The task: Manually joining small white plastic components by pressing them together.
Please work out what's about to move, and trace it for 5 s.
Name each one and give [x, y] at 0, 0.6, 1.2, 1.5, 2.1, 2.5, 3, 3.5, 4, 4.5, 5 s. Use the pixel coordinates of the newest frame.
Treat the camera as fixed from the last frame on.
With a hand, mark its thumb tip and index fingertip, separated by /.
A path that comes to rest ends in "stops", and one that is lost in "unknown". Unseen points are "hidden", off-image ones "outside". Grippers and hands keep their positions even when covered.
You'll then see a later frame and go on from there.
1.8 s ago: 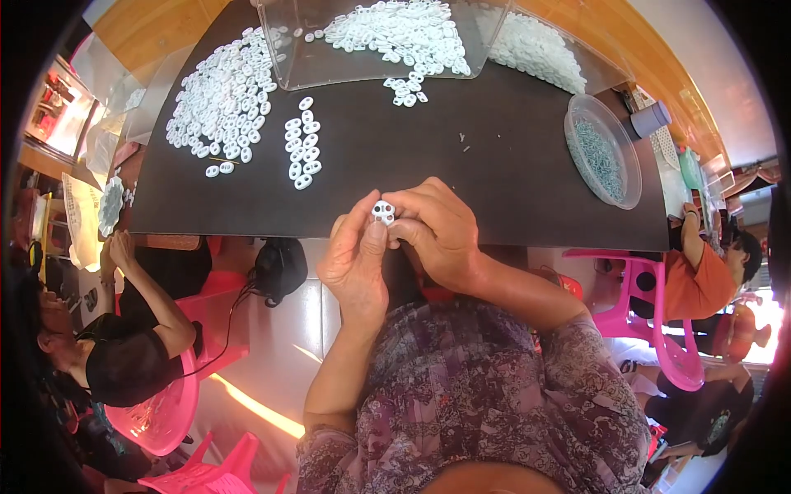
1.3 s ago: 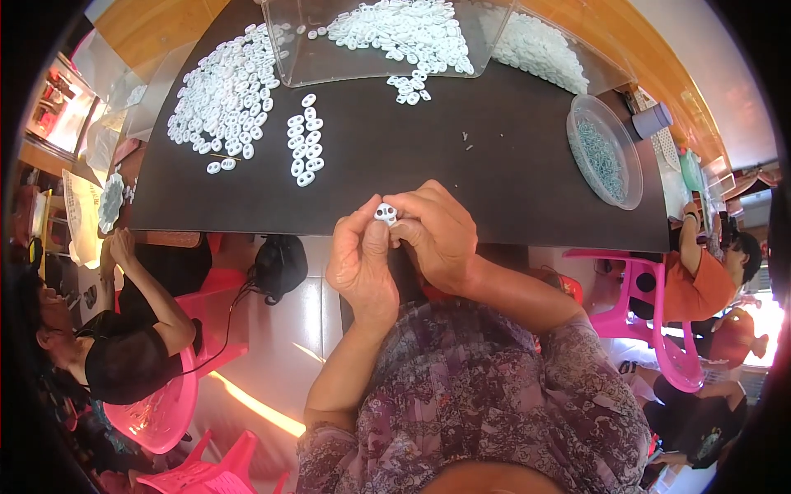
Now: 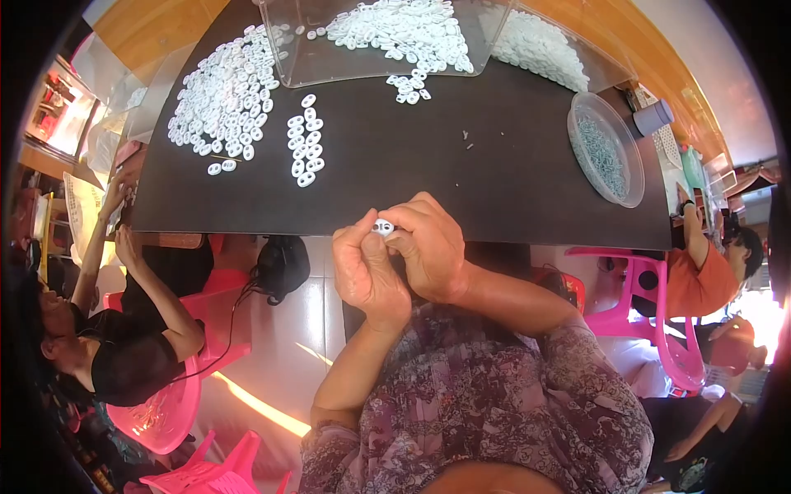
white two-hole plastic toggle assembly: [383, 227] [378, 229] [382, 232] [398, 220] [582, 37] hidden hidden hidden hidden hidden hidden
white oval plastic piece: hidden hidden hidden hidden hidden hidden [395, 94] [391, 126] [408, 169] [406, 185] [402, 194]
small metal spring: [470, 146] [470, 146] [470, 146] [470, 146] [470, 146] [470, 146] [470, 146] [470, 147] [448, 163] [418, 185] [413, 196]
left hand: [371, 234]/[372, 213] [364, 235]/[369, 216] [367, 235]/[372, 219] [379, 228]/[384, 202] [412, 133]/[419, 120] [392, 106]/[386, 97] [394, 101]/[387, 95] [389, 131]/[386, 124] [411, 170]/[409, 166] [408, 185]/[406, 182] [401, 194]/[404, 190]
right hand: [385, 238]/[388, 217] [383, 236]/[386, 215] [384, 241]/[388, 218] [402, 227]/[407, 208] [583, 37]/[586, 31] [579, 25]/[579, 23] [497, 106]/[498, 100] [473, 149]/[474, 144] [466, 162]/[470, 158] [428, 189]/[425, 181] [421, 196]/[419, 184]

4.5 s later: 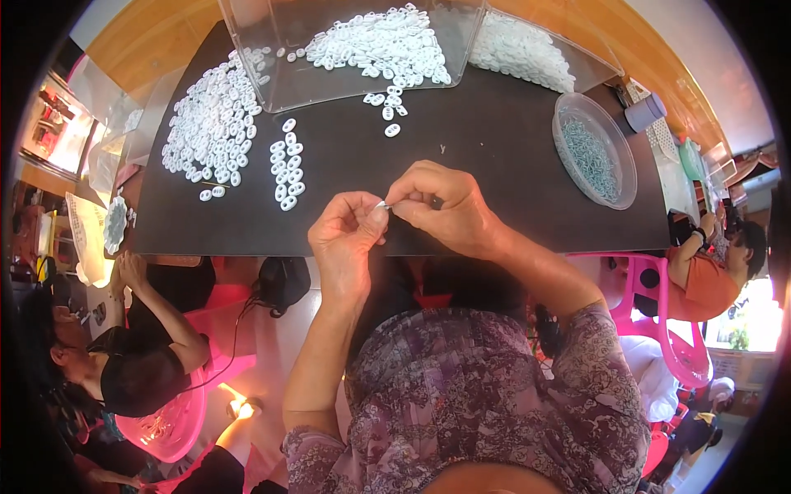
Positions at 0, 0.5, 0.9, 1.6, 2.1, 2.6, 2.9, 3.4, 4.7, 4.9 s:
white oval plastic piece: [381, 205] [377, 214] [373, 222] [365, 224] [365, 223] [366, 225] [362, 218] [354, 209] [352, 223] [349, 226]
white oval plastic piece: hidden hidden hidden hidden hidden hidden hidden [391, 112] [369, 209] [366, 208]
small metal spring: [388, 206] [385, 217] [380, 224] [368, 226] [369, 226] [365, 219] [363, 215] [360, 209] [357, 225] [353, 225]
left hand: [382, 206]/[381, 202] [375, 215]/[378, 210] [374, 221]/[376, 219] [364, 223]/[370, 222] [363, 223]/[369, 221] [365, 225]/[369, 226] [360, 220]/[363, 218] [353, 210]/[355, 206] [352, 223]/[354, 218] [347, 224]/[349, 219]
right hand: [401, 208]/[398, 200] [395, 216]/[393, 204] [391, 221]/[391, 210] [381, 220]/[379, 217] [381, 226]/[379, 222] [381, 221]/[382, 219] [374, 218]/[375, 217] [404, 128]/[397, 121] [372, 216]/[362, 206] [371, 216]/[359, 201]

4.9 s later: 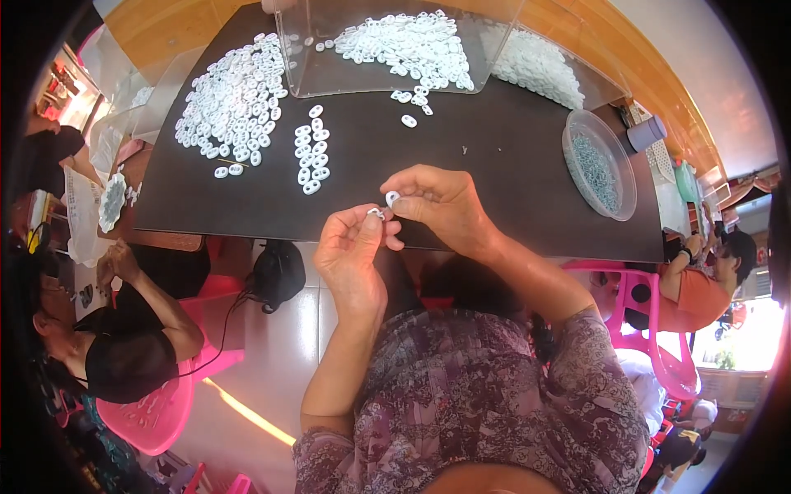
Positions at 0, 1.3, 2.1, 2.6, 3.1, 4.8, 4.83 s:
white oval plastic piece: [374, 214] [383, 218] [388, 217] [385, 218] [389, 222] [384, 233] [383, 233]
white oval plastic piece: [392, 198] [389, 203] [385, 209] [384, 210] [388, 213] [382, 224] [383, 224]
left hand: [374, 212]/[374, 207] [380, 216]/[382, 211] [383, 216]/[378, 199] [376, 213]/[371, 198] [377, 216]/[378, 204] [369, 228]/[370, 217] [368, 228]/[370, 217]
right hand: [396, 206]/[385, 191] [399, 199]/[392, 196] [398, 207]/[394, 206] [395, 226]/[388, 206] [399, 224]/[393, 203] [388, 240]/[388, 211] [387, 241]/[388, 212]

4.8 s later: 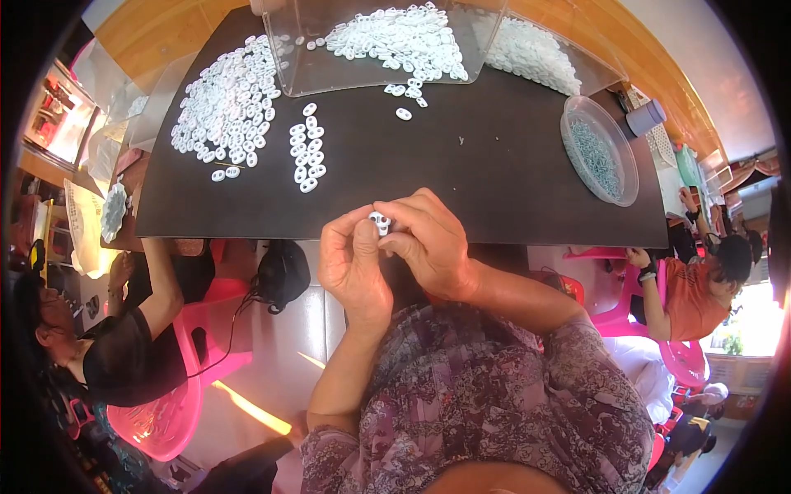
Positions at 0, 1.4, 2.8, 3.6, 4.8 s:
white oval plastic piece: [381, 228] [384, 236] [389, 245] [380, 239] [385, 258]
white oval plastic piece: [379, 220] [384, 231] [388, 240] [380, 231] [385, 253]
left hand: [365, 224]/[367, 213] [374, 239]/[376, 224] [375, 247]/[379, 234] [358, 236]/[365, 224] [378, 263]/[375, 243]
right hand: [385, 237]/[384, 207] [386, 242]/[389, 217] [382, 251]/[391, 230] [383, 241]/[385, 217] [388, 259]/[387, 238]

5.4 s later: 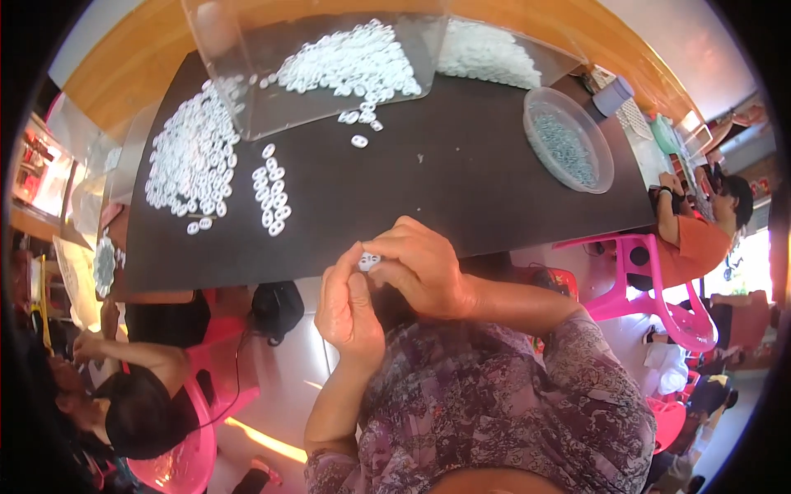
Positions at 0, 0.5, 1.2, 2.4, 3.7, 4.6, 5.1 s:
white oval plastic piece: [367, 264] [521, 38] hidden hidden hidden hidden hidden
white oval plastic piece: [370, 258] [522, 35] hidden hidden hidden hidden hidden
small metal spring: [420, 158] [420, 158] hidden [393, 163] hidden hidden [416, 159]
left hand: [357, 275]/[346, 244] [418, 172]/[415, 163] [394, 157]/[396, 156] [386, 164]/[383, 171] [387, 167]/[381, 166] [375, 130]/[379, 125] [377, 129]/[379, 121]
right hand: [378, 266]/[372, 247] [520, 42]/[522, 34] [505, 36]/[502, 26] [401, 169]/[399, 168] [415, 172]/[418, 168] [429, 161]/[433, 160] [425, 163]/[431, 161]

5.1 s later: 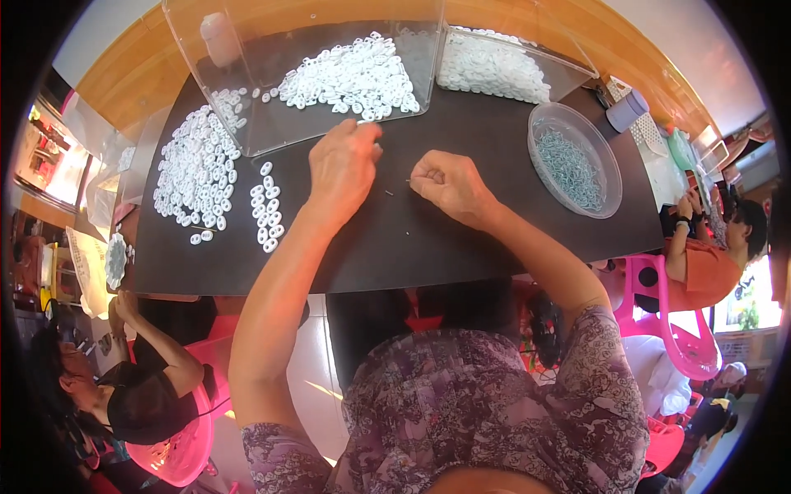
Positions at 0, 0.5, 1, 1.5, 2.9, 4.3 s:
white oval plastic piece: hidden [354, 231] [344, 252] [345, 258] [349, 270] [352, 270]
small metal spring: [408, 180] [365, 231] [356, 252] [358, 252] [359, 267] [357, 269]
left hand: [369, 149]/[371, 141] [347, 227]/[352, 224] [348, 252]/[351, 247] [344, 258]/[349, 255] [349, 271]/[355, 266] [348, 267]/[358, 267]
right hand: [418, 185]/[424, 182] [377, 231]/[380, 226] [366, 252]/[368, 251] [369, 252]/[370, 251] [371, 267]/[368, 264] [368, 267]/[362, 264]

